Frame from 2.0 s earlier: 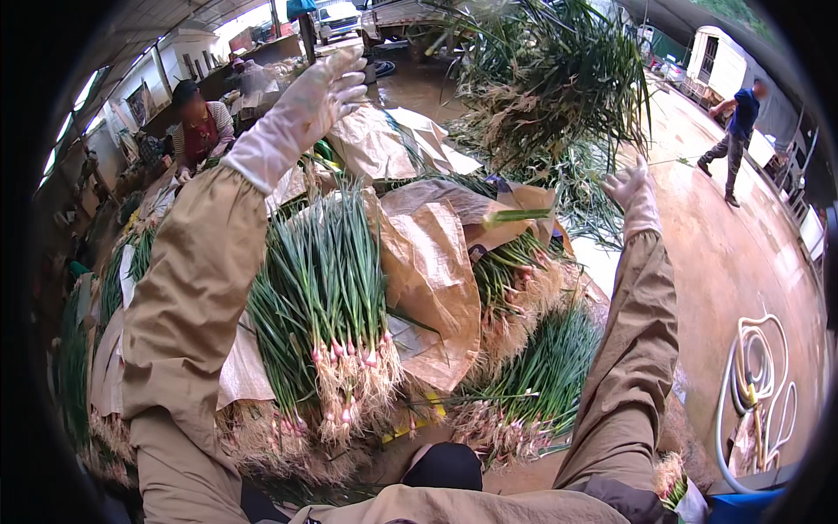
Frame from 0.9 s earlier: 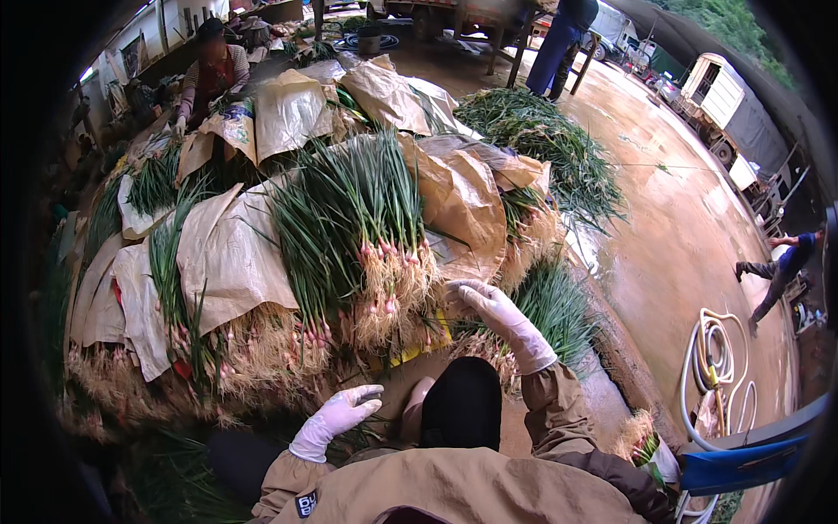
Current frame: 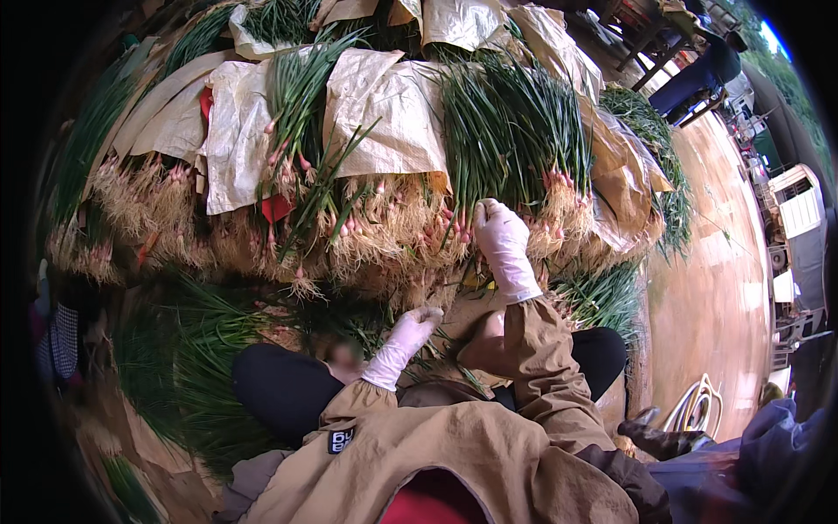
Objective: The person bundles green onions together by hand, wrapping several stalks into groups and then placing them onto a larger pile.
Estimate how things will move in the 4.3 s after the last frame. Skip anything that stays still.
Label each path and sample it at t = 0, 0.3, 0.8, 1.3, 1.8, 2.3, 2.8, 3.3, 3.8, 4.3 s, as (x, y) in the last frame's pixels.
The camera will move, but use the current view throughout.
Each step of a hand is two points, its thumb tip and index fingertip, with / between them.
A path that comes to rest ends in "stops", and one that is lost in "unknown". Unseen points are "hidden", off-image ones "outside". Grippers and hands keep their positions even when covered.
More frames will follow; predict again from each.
bunch of green onions: hidden hidden (452, 218) (468, 204) (435, 241) (381, 238) (397, 234) (433, 247) (412, 227) (392, 238)
single thin green onion: hidden hidden hidden hidden hidden (445, 246) (454, 245) (486, 225) (651, 262) hidden
left hand: (439, 316)/(441, 314) (430, 309)/(434, 301) (448, 291)/(454, 291) (455, 280)/(466, 292) (430, 288)/(448, 287) (391, 282)/(402, 272) (401, 287)/(410, 279) (436, 309)/(447, 314) (420, 299)/(432, 281) (430, 289)/(447, 279)
right hand: (473, 210)/(480, 211) (491, 190)/(481, 195) (448, 269)/(447, 274) (468, 250)/(460, 262) (454, 320)/(460, 323) (442, 263)/(420, 269) (450, 272)/(446, 276) (481, 257)/(480, 267) (607, 276)/(597, 270) (467, 200)/(478, 205)

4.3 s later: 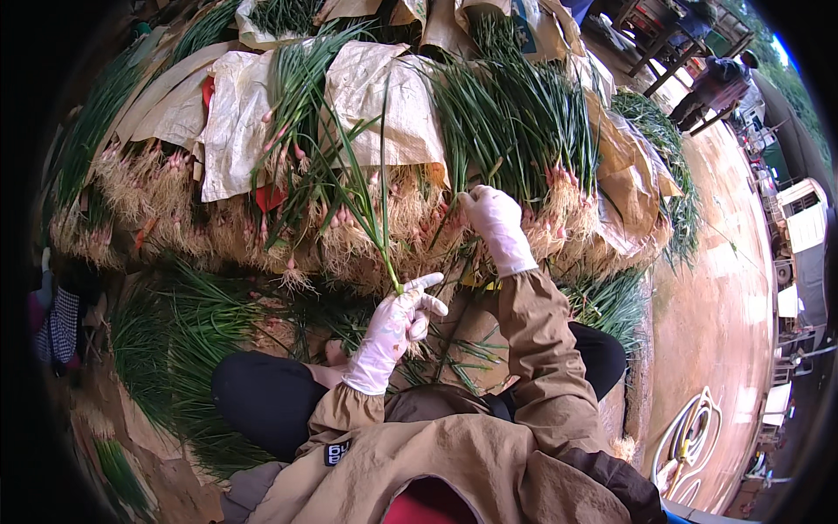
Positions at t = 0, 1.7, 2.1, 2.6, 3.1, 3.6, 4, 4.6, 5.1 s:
bunch of green onions: (380, 236) (381, 251) (396, 267) (397, 257) (382, 254) (389, 255) (395, 268) (378, 255) (385, 257)
left hand: (418, 290)/(437, 279) (403, 281)/(421, 273) (418, 294)/(427, 304) (423, 297)/(430, 303) (401, 297)/(414, 289) (414, 286)/(424, 287) (410, 294)/(430, 300) (400, 289)/(421, 292) (407, 289)/(419, 283)
right hand: (460, 198)/(472, 204) (445, 212)/(458, 217) (422, 275)/(412, 280) (427, 266)/(426, 265) (441, 258)/(448, 261) (428, 254)/(433, 255) (432, 270)/(428, 286) (449, 272)/(463, 273) (455, 210)/(466, 212)

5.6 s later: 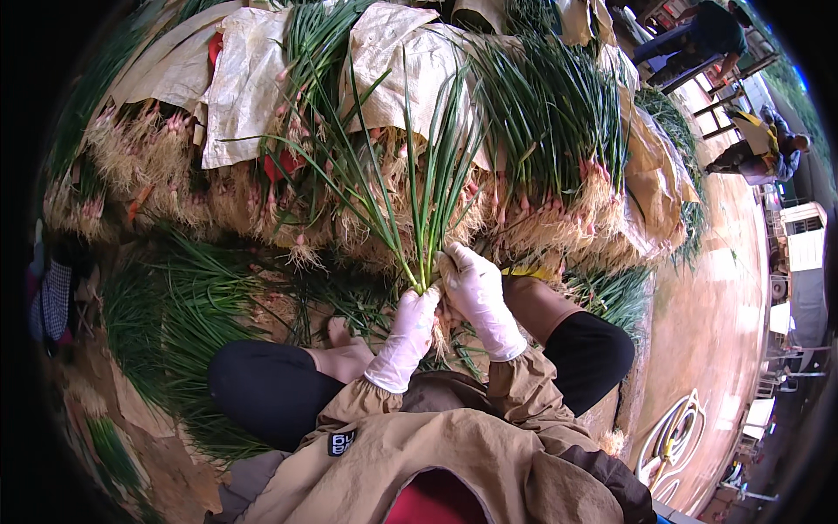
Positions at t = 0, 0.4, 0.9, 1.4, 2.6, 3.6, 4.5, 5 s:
bunch of green onions: (416, 236) (415, 235) (422, 243) (429, 239) (458, 49) (207, 153) (393, 109) (341, 128)
green onion bundle in a yellow and white sack: (757, 138) (757, 138) (757, 138) (757, 138) (495, 81) (497, 60) (503, 93) (486, 100)
left hand: (437, 279)/(446, 282) (434, 272)/(454, 273) (439, 278)/(446, 281) (439, 282)/(459, 289) (454, 85)/(446, 81) (269, 166)/(282, 140) (428, 160)/(427, 159) (389, 168)/(395, 157)
right hand: (444, 250)/(451, 244) (480, 192)/(496, 198) (451, 263)/(453, 263) (457, 253)/(446, 253) (531, 111)/(545, 92) (414, 104)/(409, 90) (626, 164)/(621, 154) (656, 181)/(671, 172)

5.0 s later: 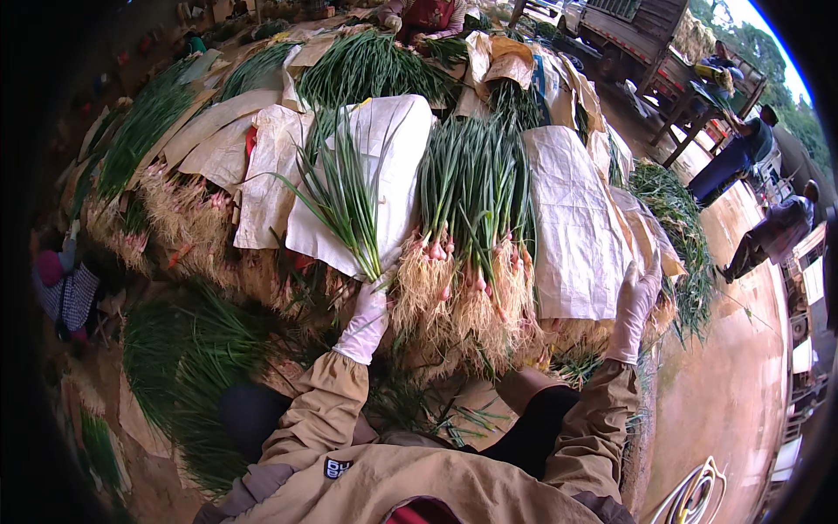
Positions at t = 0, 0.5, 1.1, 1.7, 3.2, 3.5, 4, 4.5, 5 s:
bunch of green onions: (356, 229) (328, 264) (365, 269) (356, 282) (355, 293) (386, 285) (355, 299) (368, 310) (356, 299)
left hand: (392, 266)/(399, 257) (385, 314)/(398, 293) (406, 327)/(419, 311) (404, 340)/(418, 326) (421, 342)/(429, 333) (417, 351)/(426, 350) (397, 353)/(415, 344) (409, 344)/(416, 353) (393, 350)/(414, 335)
right hand: (635, 266)/(652, 255) (496, 301)/(492, 269) (471, 230)/(483, 241) (468, 231)/(470, 236) (449, 305)/(451, 311) (416, 328)/(423, 331) (462, 239)/(476, 254) (418, 322)/(419, 326) (468, 231)/(482, 237)

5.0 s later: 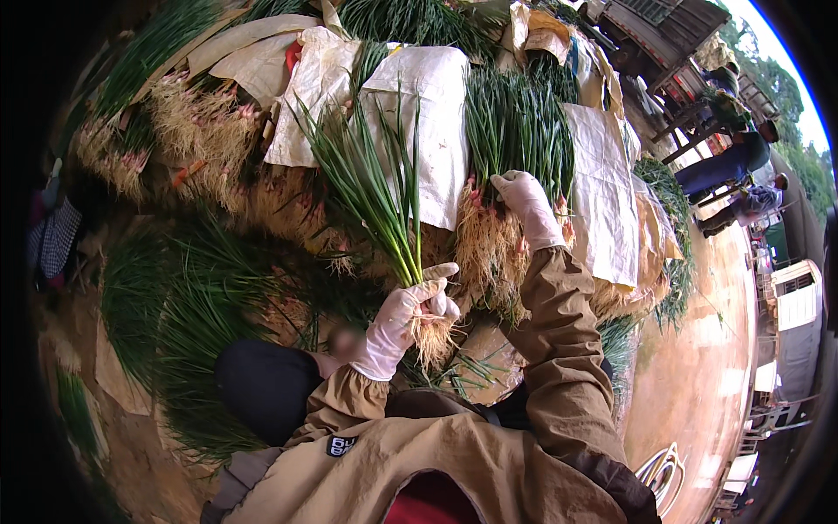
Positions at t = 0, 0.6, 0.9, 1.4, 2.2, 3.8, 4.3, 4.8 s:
bunch of green onions: (395, 229) (395, 237) (385, 229) (391, 237) (367, 236) (380, 237) (383, 239) (394, 244)
left hand: (434, 284)/(453, 270) (425, 285)/(448, 276) (431, 275)/(448, 263) (434, 278)/(447, 269) (412, 276)/(425, 273) (425, 292)/(441, 284) (435, 278)/(443, 272) (435, 296)/(443, 301)
right hand: (502, 177)/(511, 185) (446, 291)/(447, 281) (494, 188)/(495, 205) (464, 239)/(466, 248) (447, 297)/(462, 299) (440, 298)/(447, 300) (454, 243)/(459, 255) (469, 244)/(468, 252)

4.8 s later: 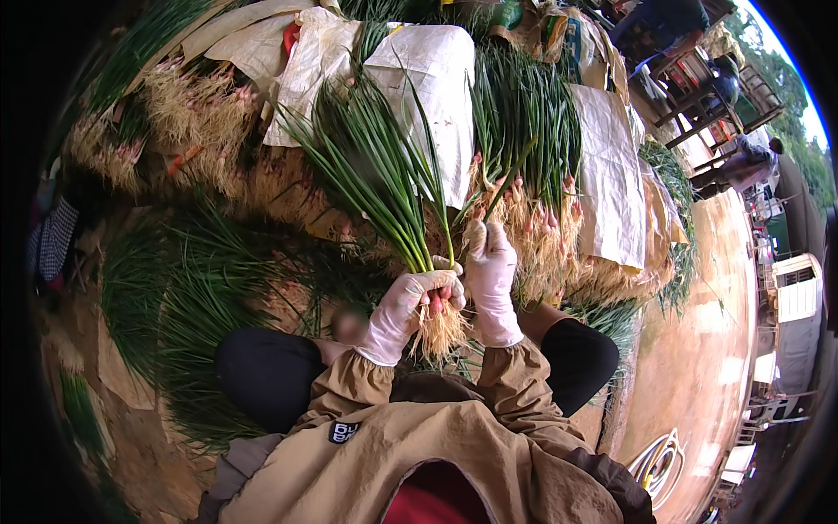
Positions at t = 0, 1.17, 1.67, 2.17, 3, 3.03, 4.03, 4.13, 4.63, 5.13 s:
bunch of green onions: (403, 223) (384, 216) (406, 231) (430, 224) (427, 233) (432, 235) (405, 227) (410, 226) (420, 228) (426, 227)
left hand: (446, 277)/(453, 282) (437, 263)/(446, 249) (438, 269)/(449, 270) (465, 277)/(475, 273) (465, 278)/(469, 272) (468, 281)/(470, 277) (442, 268)/(450, 258) (451, 270)/(458, 262) (452, 279)/(458, 283) (453, 276)/(468, 282)
right hand: (480, 223)/(479, 232) (483, 155)/(485, 161) (465, 240)/(462, 243) (590, 276)/(579, 273) (514, 246)/(505, 247) (503, 253)/(495, 253) (462, 313)/(473, 313) (502, 225)/(517, 234) (461, 253)/(457, 252) (481, 249)/(454, 268)

